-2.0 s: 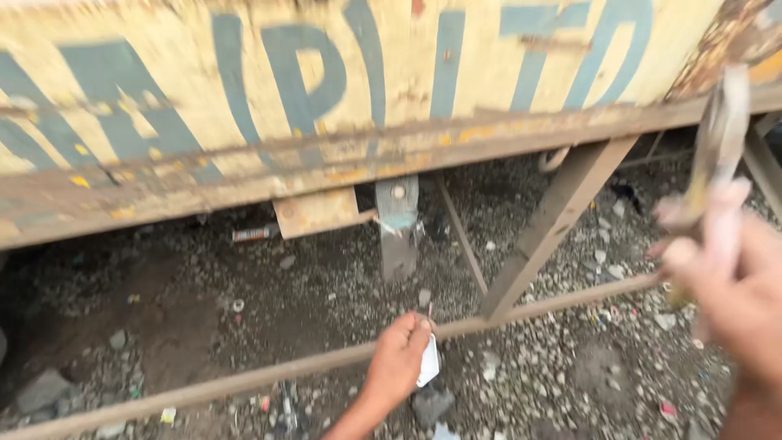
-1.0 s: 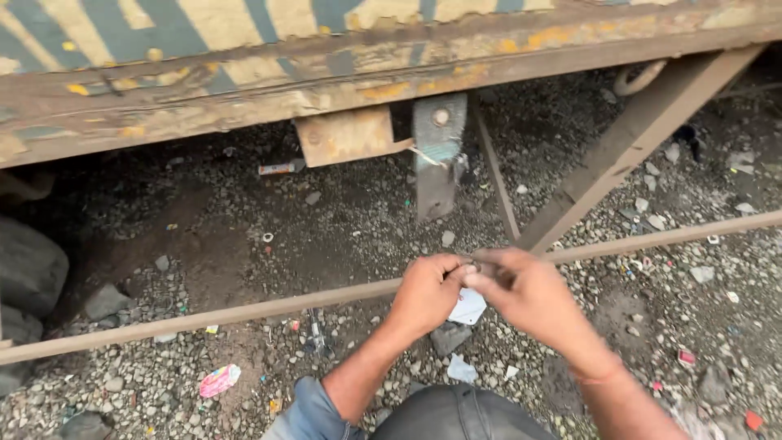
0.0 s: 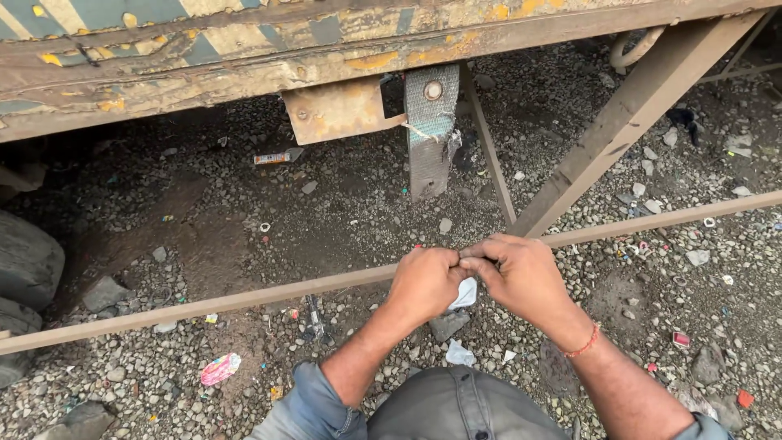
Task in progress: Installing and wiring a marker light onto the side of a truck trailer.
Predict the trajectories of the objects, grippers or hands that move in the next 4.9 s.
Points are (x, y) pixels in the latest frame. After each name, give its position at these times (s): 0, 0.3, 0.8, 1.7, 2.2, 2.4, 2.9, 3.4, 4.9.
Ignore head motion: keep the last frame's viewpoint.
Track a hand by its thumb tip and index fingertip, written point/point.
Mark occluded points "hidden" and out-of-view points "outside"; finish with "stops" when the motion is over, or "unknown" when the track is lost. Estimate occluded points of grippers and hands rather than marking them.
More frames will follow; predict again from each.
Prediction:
red and white marker light: (464, 293) (454, 298) (458, 284) (468, 272) (465, 270) (465, 271) (467, 262) (463, 260) (494, 237)
left hand: (469, 269)/(458, 272) (476, 269)/(458, 266) (468, 259)/(459, 258) (472, 250)/(459, 253) (457, 221)/(453, 228) (461, 221)/(456, 226) (458, 207)/(458, 217) (455, 205)/(453, 219) (428, 200)/(432, 179)
right hand: (468, 262)/(466, 255) (477, 253)/(475, 248) (476, 248)/(477, 244) (477, 240)/(482, 224) (457, 309)/(473, 250) (458, 298)/(472, 251) (460, 284)/(470, 240) (460, 278)/(464, 232) (471, 193)/(468, 202)

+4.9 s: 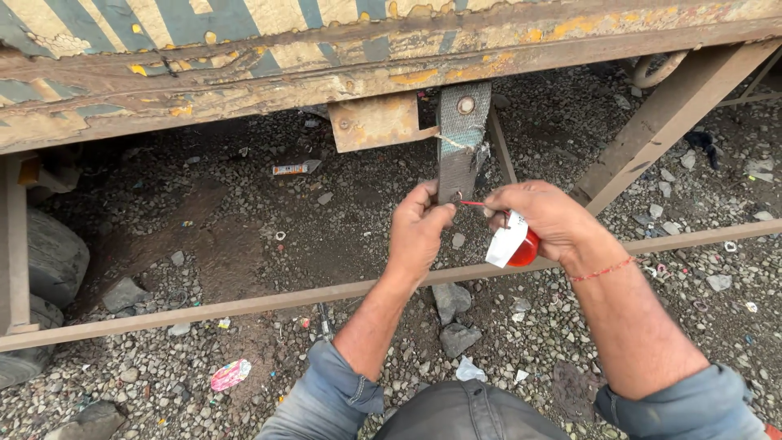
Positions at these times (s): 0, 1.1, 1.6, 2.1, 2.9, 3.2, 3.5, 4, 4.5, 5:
red and white marker light: (513, 242) (486, 256) (471, 282) (484, 271) (504, 296) (505, 277) (509, 253) (494, 237) (477, 227) (487, 229)
left hand: (449, 205)/(453, 184) (437, 214)/(442, 211) (482, 241)/(484, 239) (474, 233)/(473, 235) (468, 238)/(472, 237) (463, 234)/(469, 234) (427, 205)/(425, 195) (431, 190)/(449, 192) (436, 190)/(448, 188) (427, 189)/(443, 192)
right hand: (491, 199)/(488, 208) (478, 203)/(467, 211) (479, 261)/(480, 262) (486, 263)/(496, 257) (494, 267)/(493, 261) (500, 255)/(503, 246) (499, 227)/(507, 225) (480, 213)/(487, 211) (463, 220)/(475, 195) (465, 250)/(505, 197)

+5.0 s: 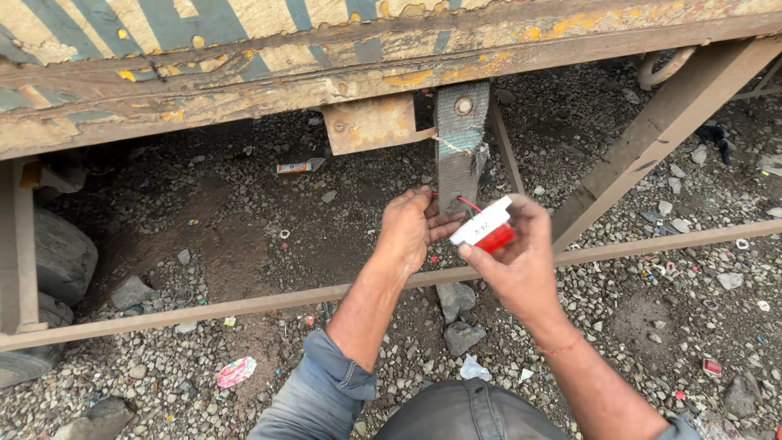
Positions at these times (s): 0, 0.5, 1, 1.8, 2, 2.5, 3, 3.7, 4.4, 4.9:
red and white marker light: (486, 229) (479, 185) (469, 179) (466, 172) (466, 172) (465, 172) (460, 174) (442, 215) (448, 222) (438, 217)
left hand: (427, 188)/(442, 190) (427, 187)/(443, 192) (415, 192)/(423, 190) (486, 187)/(468, 173) (483, 187)/(469, 176) (478, 178)/(475, 172) (474, 181)/(474, 176) (461, 224)/(451, 208) (463, 232)/(450, 207) (459, 229)/(445, 204)
right hand: (464, 249)/(505, 196) (465, 222)/(487, 146) (478, 208)/(479, 141) (483, 200)/(482, 146) (483, 204)/(482, 150) (483, 203)/(478, 145) (484, 203)/(472, 148) outside outside outside

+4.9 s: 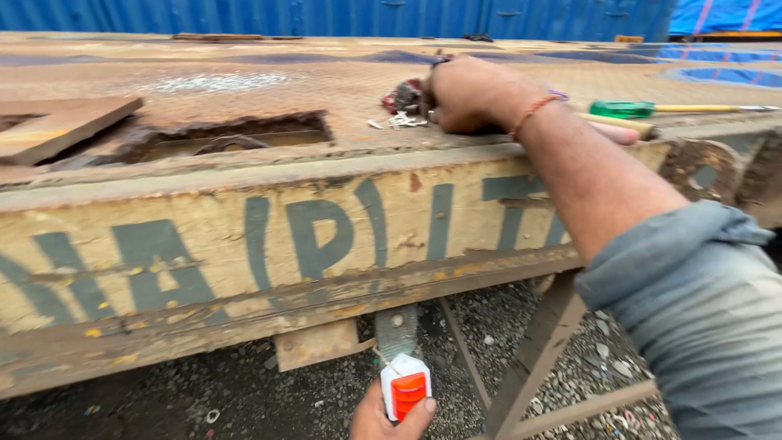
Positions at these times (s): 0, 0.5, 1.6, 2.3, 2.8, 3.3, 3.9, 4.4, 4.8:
red and white marker light: (407, 389) (406, 386) (416, 355) (418, 338) stops
green screwdriver handle: (621, 110) (621, 110) outside (437, 419) (433, 428) (435, 433) (440, 432) (440, 432) (447, 414)
yellow-sleeved screwdriver shaft: (709, 109) (709, 109) outside outside outside outside outside outside outside
left hand: (428, 402)/(412, 372) (426, 397)/(411, 367) (437, 363)/(429, 350) (445, 347)/(424, 338) (441, 348)/(416, 340) (440, 347)/(425, 338) (440, 345)/(426, 334) (439, 343)/(426, 334) (440, 344)/(421, 338)
right hand: (439, 115)/(439, 111) (699, 15)/(684, 26) outside (448, 433)/outside outside outside outside outside outside

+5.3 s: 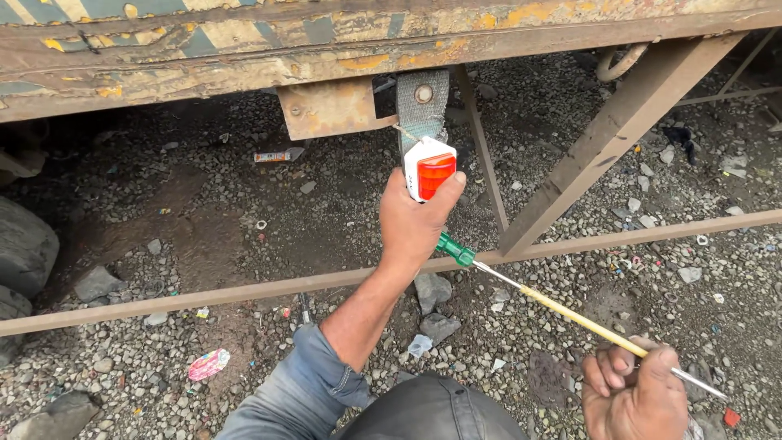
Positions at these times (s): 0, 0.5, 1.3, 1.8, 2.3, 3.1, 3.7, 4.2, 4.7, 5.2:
red and white marker light: (431, 170) (430, 168) (427, 173) (428, 178) (422, 175) (430, 164) (426, 156) stops
green screwdriver handle: (455, 251) (456, 249) (566, 351) hidden hidden (510, 367) (376, 301) (386, 300) (491, 386) (431, 315)
yellow-sleeved screwdriver shaft: (593, 326) (567, 324) (600, 289) hidden hidden (558, 224) (448, 191) (439, 183) (496, 279) (428, 217)
left hand: (460, 178)/(440, 172) (458, 175)/(441, 172) (449, 182)/(438, 177) (451, 190)/(438, 176) (445, 185)/(429, 170) (452, 171)/(432, 158) (445, 159)/(427, 153) (439, 161)/(423, 151) stops
right hand: (679, 355)/(638, 357) (628, 350)/(592, 347) (626, 283)/(596, 292) unknown

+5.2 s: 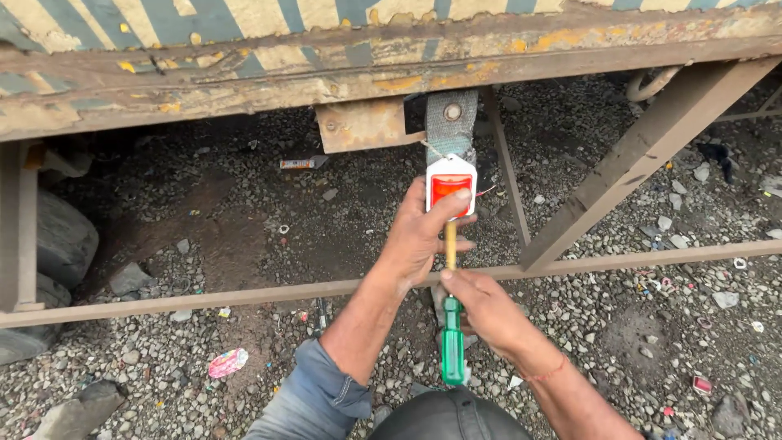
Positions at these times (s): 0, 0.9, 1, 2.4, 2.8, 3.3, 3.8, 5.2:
green screwdriver handle: (453, 345) (433, 327) (436, 328) (406, 310) (409, 311) (406, 310) (411, 308) (416, 302)
yellow-sleeved screwdriver shaft: (451, 244) (421, 214) (421, 208) (414, 263) (416, 264) (414, 264) (418, 265) (427, 153)
small silver screw: hidden hidden (522, 315) (463, 165) (457, 165) (466, 164) (459, 166) hidden
left hand: (463, 195)/(453, 179) (475, 205)/(460, 189) (477, 207)/(461, 189) (478, 204)/(460, 168) (479, 205)/(459, 169) (478, 205)/(460, 167) (480, 209)/(463, 168) (482, 203)/(460, 172)
right hand: (447, 274)/(441, 298) (528, 324)/(521, 332) (530, 298)/(524, 315) (470, 170)/(469, 166) (463, 174)/(470, 166) (476, 162)/(473, 160) (468, 167)/(469, 161) (463, 163)/(474, 147)

